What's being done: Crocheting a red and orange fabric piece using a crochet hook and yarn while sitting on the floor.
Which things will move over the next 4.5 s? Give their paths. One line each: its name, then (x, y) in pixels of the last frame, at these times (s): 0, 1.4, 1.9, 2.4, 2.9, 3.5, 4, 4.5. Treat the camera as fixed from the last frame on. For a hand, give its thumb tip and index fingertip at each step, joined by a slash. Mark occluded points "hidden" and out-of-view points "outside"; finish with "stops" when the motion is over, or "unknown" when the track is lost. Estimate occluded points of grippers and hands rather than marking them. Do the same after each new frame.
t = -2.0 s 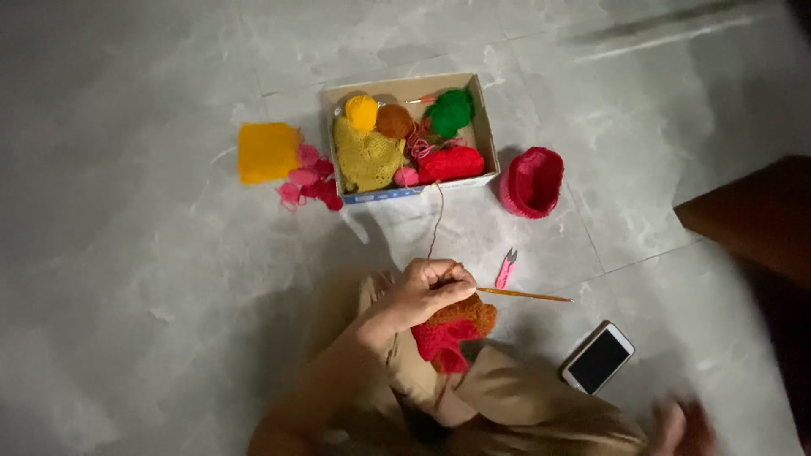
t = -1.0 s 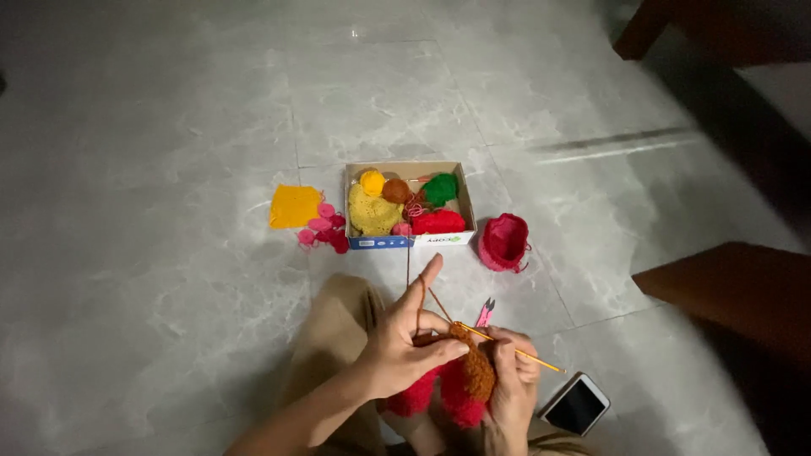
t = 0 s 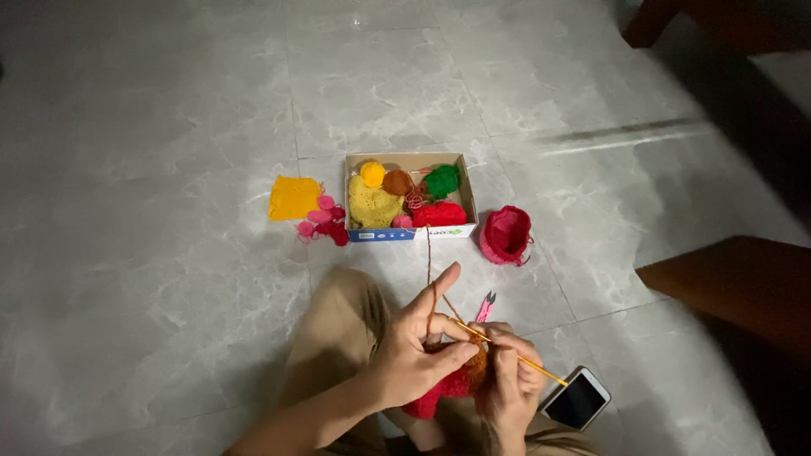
gold crochet hook: (511, 353) (531, 368) (556, 350) (529, 366) (549, 353) (560, 371) (538, 398) (537, 386)
red and orange crocheted piece: (454, 380) (462, 385) (487, 384) (458, 377) (468, 386) (471, 382) (450, 385) (471, 374)
left hand: (469, 353)/(477, 333) (479, 361)/(466, 269) (497, 366)/(499, 275) (477, 358)/(476, 265) (479, 368)/(481, 270) (474, 357)/(478, 274) (475, 359)/(479, 273) (488, 367)/(485, 280)
right hand: (500, 349)/(490, 339) (520, 362)/(509, 352) (562, 352)/(550, 347) (531, 364)/(524, 358) (558, 354)/(550, 348) (553, 366)/(543, 365) (521, 387)/(520, 376) (524, 383)/(522, 370)

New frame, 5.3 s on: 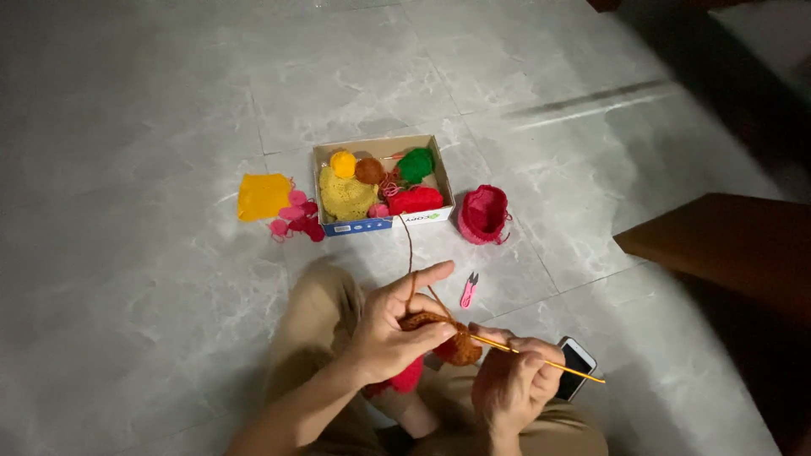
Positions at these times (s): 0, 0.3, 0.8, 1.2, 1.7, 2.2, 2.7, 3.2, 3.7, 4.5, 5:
gold crochet hook: (532, 356) (492, 353) (529, 353) (515, 337) (517, 328) (523, 327) (513, 332) (503, 341) (515, 332) (532, 339) (536, 351)
red and orange crocheted piece: (437, 348) (442, 345) (415, 360) (446, 356) (445, 360) (436, 368) (433, 380) (452, 362) (439, 365) (439, 370) (458, 362)
left hand: (448, 335)/(453, 269) (463, 349)/(454, 274) (431, 342)/(458, 297) (462, 345)/(460, 266) (470, 341)/(455, 256) (455, 350)/(462, 262) (437, 355)/(480, 293) (467, 325)/(438, 248) (457, 352)/(451, 256) (446, 345)/(457, 276) (443, 337)/(458, 313)
right hand: (535, 357)/(522, 349) (475, 340)/(473, 326) (534, 355)/(522, 347) (510, 334)/(500, 323) (518, 329)/(503, 320) (534, 325)/(519, 325) (529, 328)/(512, 330) (494, 337)/(484, 326) (519, 335)/(511, 322) (527, 332)/(516, 338) (531, 345)/(521, 346)

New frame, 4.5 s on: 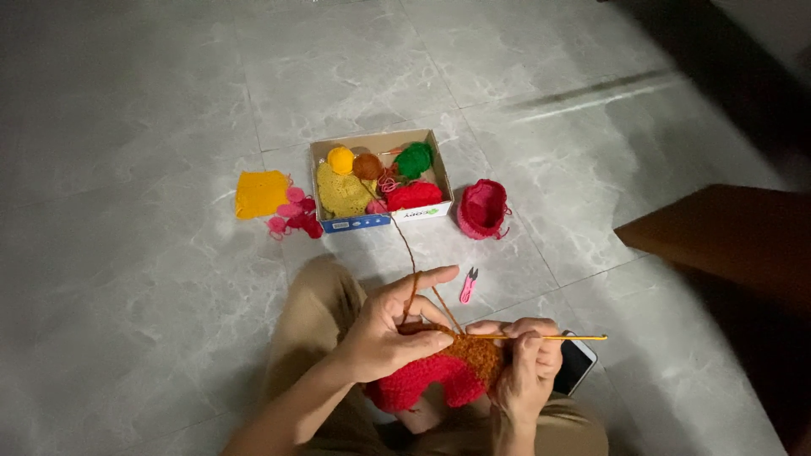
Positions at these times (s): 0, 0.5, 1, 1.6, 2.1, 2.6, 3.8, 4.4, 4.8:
gold crochet hook: (532, 337) (536, 349) (532, 353) (527, 323) (536, 352) (478, 366) (504, 351) (526, 333) (488, 351)
red and orange crocheted piece: (438, 369) (457, 361) (461, 360) (449, 373) (458, 361) (423, 384) (455, 337) (444, 348) (428, 375)
left hand: (445, 344)/(456, 275) (442, 336)/(456, 312) (441, 331)/(462, 303) (454, 350)/(470, 284) (447, 337)/(467, 292) (458, 348)/(445, 257) (479, 337)/(471, 260) (457, 327)/(458, 261) (463, 339)/(448, 253)
right hand: (526, 329)/(516, 336) (531, 343)/(521, 344) (519, 342)/(506, 343) (533, 321)/(520, 323) (523, 340)/(515, 342) (464, 354)/(474, 344) (495, 337)/(500, 321) (534, 332)/(524, 327) (476, 334)/(479, 324)

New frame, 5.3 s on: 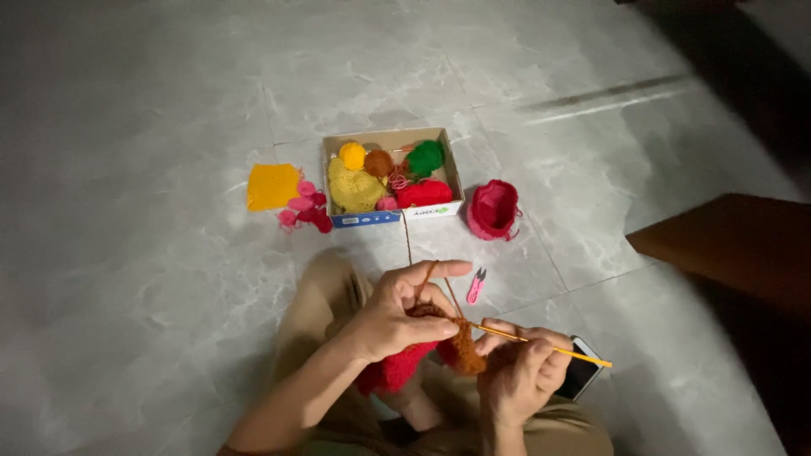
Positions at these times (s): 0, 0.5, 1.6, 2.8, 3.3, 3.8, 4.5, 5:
gold crochet hook: (536, 343) (512, 340) (530, 335) (541, 347) (498, 357) (537, 330) (565, 336) (593, 322)
red and orange crocheted piece: (421, 351) (452, 351) (440, 360) (433, 347) (434, 375) (432, 343) (462, 342) (487, 342)
left hand: (447, 331)/(466, 271) (476, 340)/(461, 255) (446, 345)/(469, 286) (456, 327)/(473, 284) (476, 341)/(479, 263) (458, 324)/(473, 271) (510, 315)/(523, 251) (512, 330)/(534, 277)
right hand: (545, 344)/(532, 336) (506, 335)/(499, 326) (531, 331)/(516, 334) (549, 347)/(540, 346) (489, 342)/(495, 333) (547, 325)/(536, 324) (538, 313)/(535, 303) (602, 320)/(584, 318)

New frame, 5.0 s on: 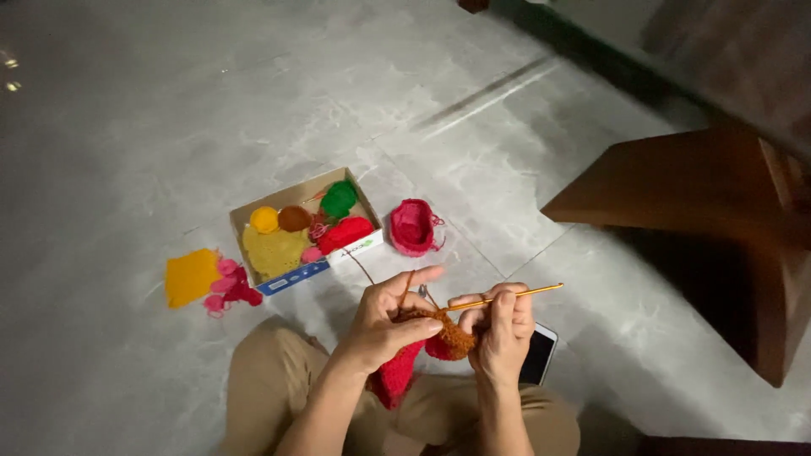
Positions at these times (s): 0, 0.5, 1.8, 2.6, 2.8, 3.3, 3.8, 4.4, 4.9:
gold crochet hook: (503, 298) (471, 305) (473, 307) (467, 313) (458, 315) (481, 322) (468, 318) (479, 311) (452, 371)
red and orange crocheted piece: (416, 347) (428, 345) (403, 378) (433, 353) (406, 329) (411, 368) (419, 368) (411, 372) (405, 353)
left hand: (433, 328)/(441, 274) (436, 322)/(422, 263) (416, 343)/(434, 285) (444, 327)/(419, 262) (429, 312)/(396, 263) (434, 358)/(407, 259) (428, 350)/(411, 271) (410, 351)/(407, 272) (407, 335)/(387, 261)
right hand: (509, 293)/(497, 297) (474, 305)/(464, 301) (489, 300)/(474, 306) (470, 315)/(458, 308) (451, 315)/(442, 308) (497, 325)/(481, 314) (479, 313)/(464, 311) (489, 308)/(473, 314) (427, 347)/(429, 335)

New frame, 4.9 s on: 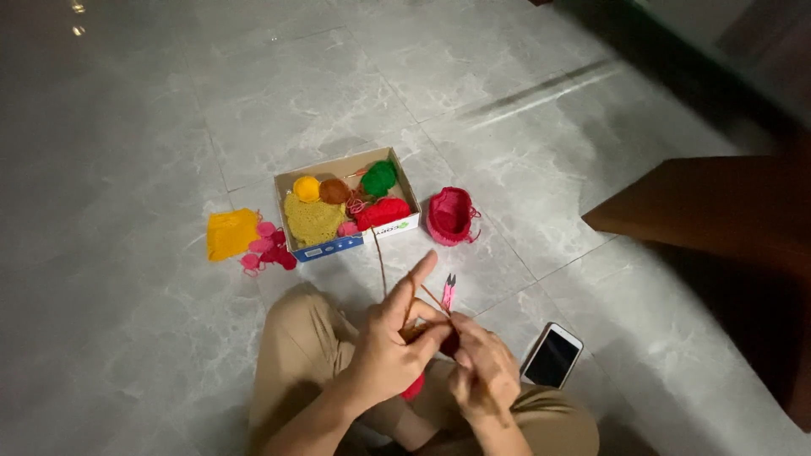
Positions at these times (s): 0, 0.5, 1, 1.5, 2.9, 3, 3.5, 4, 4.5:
gold crochet hook: (482, 374) (534, 364) (489, 357) (530, 338) (519, 338) (524, 342) (520, 342) (509, 322) (527, 335)
red and orange crocheted piece: (437, 348) (421, 356) (432, 379) (424, 360) (414, 372) (425, 367) (419, 368) (444, 361) (433, 359)
left hand: (442, 331)/(431, 255) (438, 334)/(445, 276) (464, 349)/(454, 266) (447, 330)/(453, 285) (428, 346)/(453, 287) (447, 346)/(442, 255) (431, 338)/(446, 267) (467, 340)/(446, 261) (456, 340)/(444, 256)
right hand: (459, 346)/(461, 334) (530, 368)/(528, 356) (479, 346)/(484, 335) (543, 340)/(525, 333) (530, 337)/(514, 333) (521, 339)/(511, 332) (528, 341)/(518, 338) (526, 322)/(508, 318) (530, 332)/(520, 325)

